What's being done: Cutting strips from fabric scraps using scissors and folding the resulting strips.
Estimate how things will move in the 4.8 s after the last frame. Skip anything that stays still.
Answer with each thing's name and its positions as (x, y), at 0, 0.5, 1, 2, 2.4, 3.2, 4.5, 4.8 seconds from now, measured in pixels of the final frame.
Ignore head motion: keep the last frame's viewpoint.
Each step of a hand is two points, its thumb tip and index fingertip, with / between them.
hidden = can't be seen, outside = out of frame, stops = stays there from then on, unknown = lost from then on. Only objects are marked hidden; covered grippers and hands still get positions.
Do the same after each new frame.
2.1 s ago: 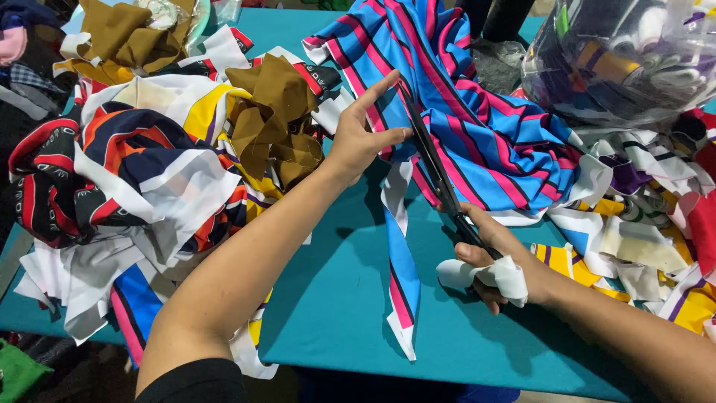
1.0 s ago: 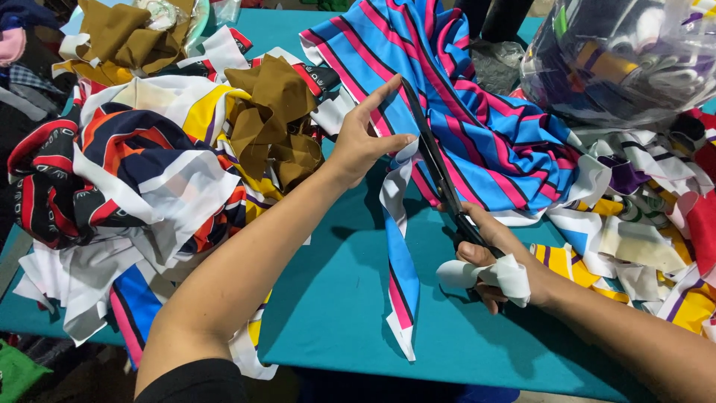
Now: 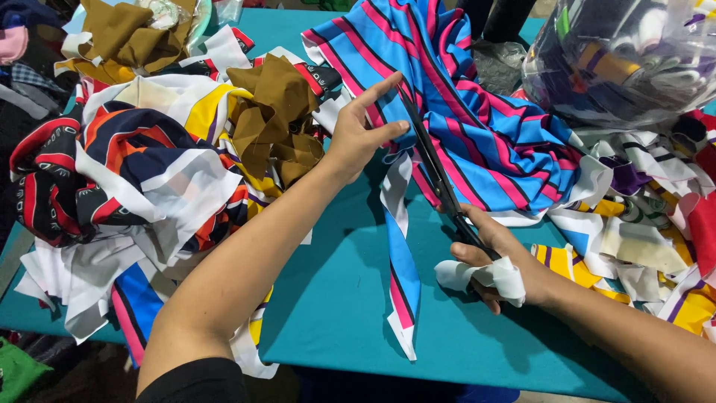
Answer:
left hand: (409, 124)/(399, 74) (416, 135)/(399, 74) (398, 113)/(395, 71) (413, 131)/(399, 70) (399, 112)/(395, 70) (412, 133)/(397, 68) (414, 134)/(398, 67) (410, 125)/(399, 68)

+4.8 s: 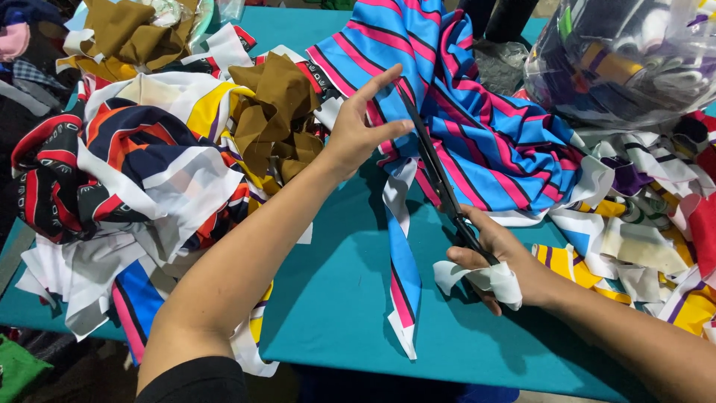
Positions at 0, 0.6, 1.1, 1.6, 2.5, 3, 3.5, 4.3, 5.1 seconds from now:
left hand: (412, 124)/(401, 67) (412, 131)/(393, 59) (412, 134)/(393, 62) (410, 125)/(395, 60) (401, 114)/(395, 71) (411, 132)/(401, 67) (412, 134)/(400, 67) (414, 135)/(403, 68) (420, 143)/(403, 71)

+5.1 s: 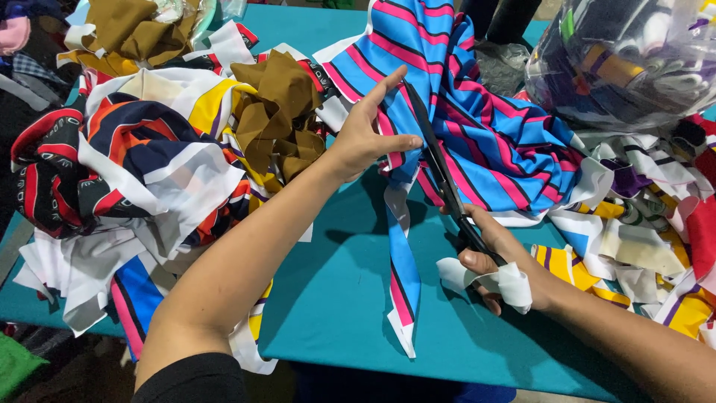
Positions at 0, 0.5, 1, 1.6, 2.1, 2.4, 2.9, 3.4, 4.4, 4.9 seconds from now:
large black scissors: (450, 196) (449, 197) (450, 198) (450, 198) (482, 172) (529, 178) (526, 130) (520, 132) stops
blue and pink striped fabric: (456, 118) (456, 117) (455, 117) (455, 117) (440, 113) (442, 117) (437, 118) (428, 114) (426, 122) (429, 121)
left hand: (422, 141)/(405, 69) (422, 143)/(406, 71) (421, 149)/(408, 72) (419, 151)/(411, 82) (358, 85)/(365, 65) (359, 95)/(374, 70) (364, 100)/(380, 79) (365, 100)/(381, 80) (350, 91)/(368, 74) (350, 96)/(365, 73)
right hand: (461, 252)/(448, 205) (457, 251)/(443, 209) (454, 252)/(442, 204) (450, 252)/(441, 209) (505, 231)/(492, 164) (579, 239)/(552, 166) (561, 196)/(562, 149) (451, 179)/(447, 151) (490, 174)/(500, 245) (547, 191)/(529, 196)

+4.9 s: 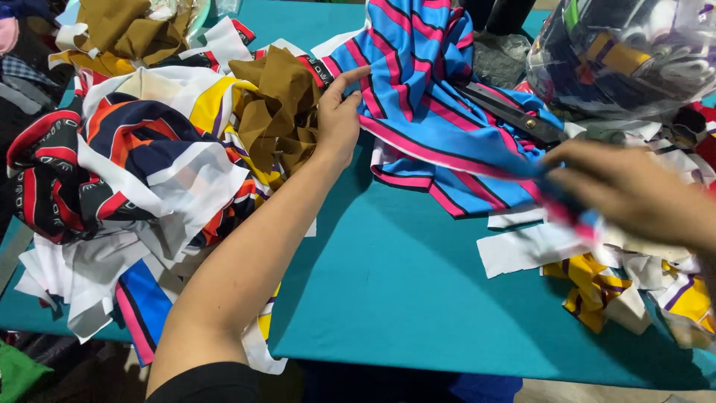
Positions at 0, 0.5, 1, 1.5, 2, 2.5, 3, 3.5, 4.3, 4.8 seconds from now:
large black scissors: (530, 123) (530, 123) (531, 125) (534, 115) (501, 139) (517, 135) (505, 133) (501, 131) (489, 142) (489, 140)
blue and pink striped fabric: (436, 114) (437, 120) (444, 119) (451, 117) stops
left hand: (354, 91)/(370, 67) (365, 99)/(380, 74) (389, 109)/(388, 74) (388, 97)/(382, 67) (445, 137)/(445, 124) (483, 199)/(473, 199) (466, 215)/(440, 222) (455, 207)/(480, 211) (473, 212)/(484, 215) (482, 211)/(497, 164)
right hand: (558, 182)/(539, 187) (505, 199)/(488, 163) (531, 150)/(559, 133) (531, 141)/(543, 127) (497, 159)/(499, 135) (503, 146)/(512, 133) (487, 153)/(497, 141) (485, 154)/(497, 143) (487, 154)/(489, 150) (476, 166)/(486, 151)

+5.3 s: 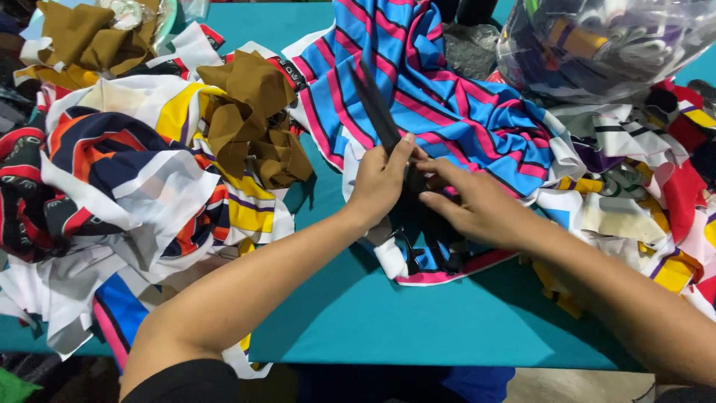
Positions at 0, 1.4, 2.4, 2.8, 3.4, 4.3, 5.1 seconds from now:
large black scissors: (397, 151) (446, 133) (486, 91) (448, 114) (426, 145) (460, 103) (462, 98)
blue and pink striped fabric: (425, 114) (425, 114) (423, 134) (428, 152) (438, 130) (425, 135) (429, 133)
left hand: (416, 133)/(433, 155) (429, 163)/(426, 139) (417, 205)/(427, 193) (415, 137)/(400, 161) (358, 129)/(347, 111) (420, 226)/(417, 214) (364, 131)/(329, 106)
right hand: (424, 194)/(416, 168) (478, 202)/(461, 155) (472, 140)/(499, 103) (477, 169)/(473, 120) (461, 192)/(444, 142) (481, 165)/(484, 115) (482, 162)/(486, 112)

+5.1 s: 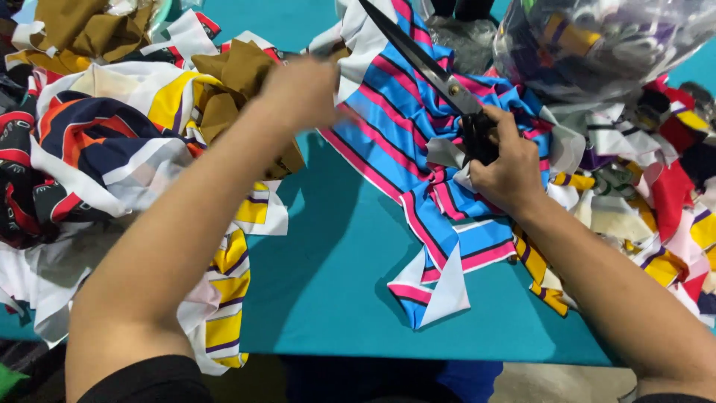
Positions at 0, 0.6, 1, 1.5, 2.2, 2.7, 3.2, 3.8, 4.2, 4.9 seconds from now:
large black scissors: (459, 94) (491, 83) (474, 88) (471, 91) (419, 56) (413, 56) (444, 145) (455, 138) (466, 172) (422, 179)
blue and pink striped fabric: (425, 129) (423, 128) (420, 125) (414, 126) (413, 154) (418, 146) (426, 149) (427, 143) (433, 134) (441, 130)
left hand: (361, 124)/(326, 99) (373, 145)/(345, 136) (362, 123)/(365, 134) (373, 161)/(406, 149) (378, 160)/(398, 156) (407, 170)/(416, 159) (372, 137)/(391, 113) (361, 129)/(386, 123) (362, 119)/(362, 92) (371, 125)/(361, 81)
right hand: (477, 159)/(482, 108) (466, 133)/(494, 97) (456, 138)/(482, 104) (446, 157)/(473, 103) (427, 125)/(427, 60) (421, 57)/(406, 124) (505, 179)/(483, 245) (515, 173)/(492, 252) (546, 190)/(540, 264) (459, 192)/(482, 265)

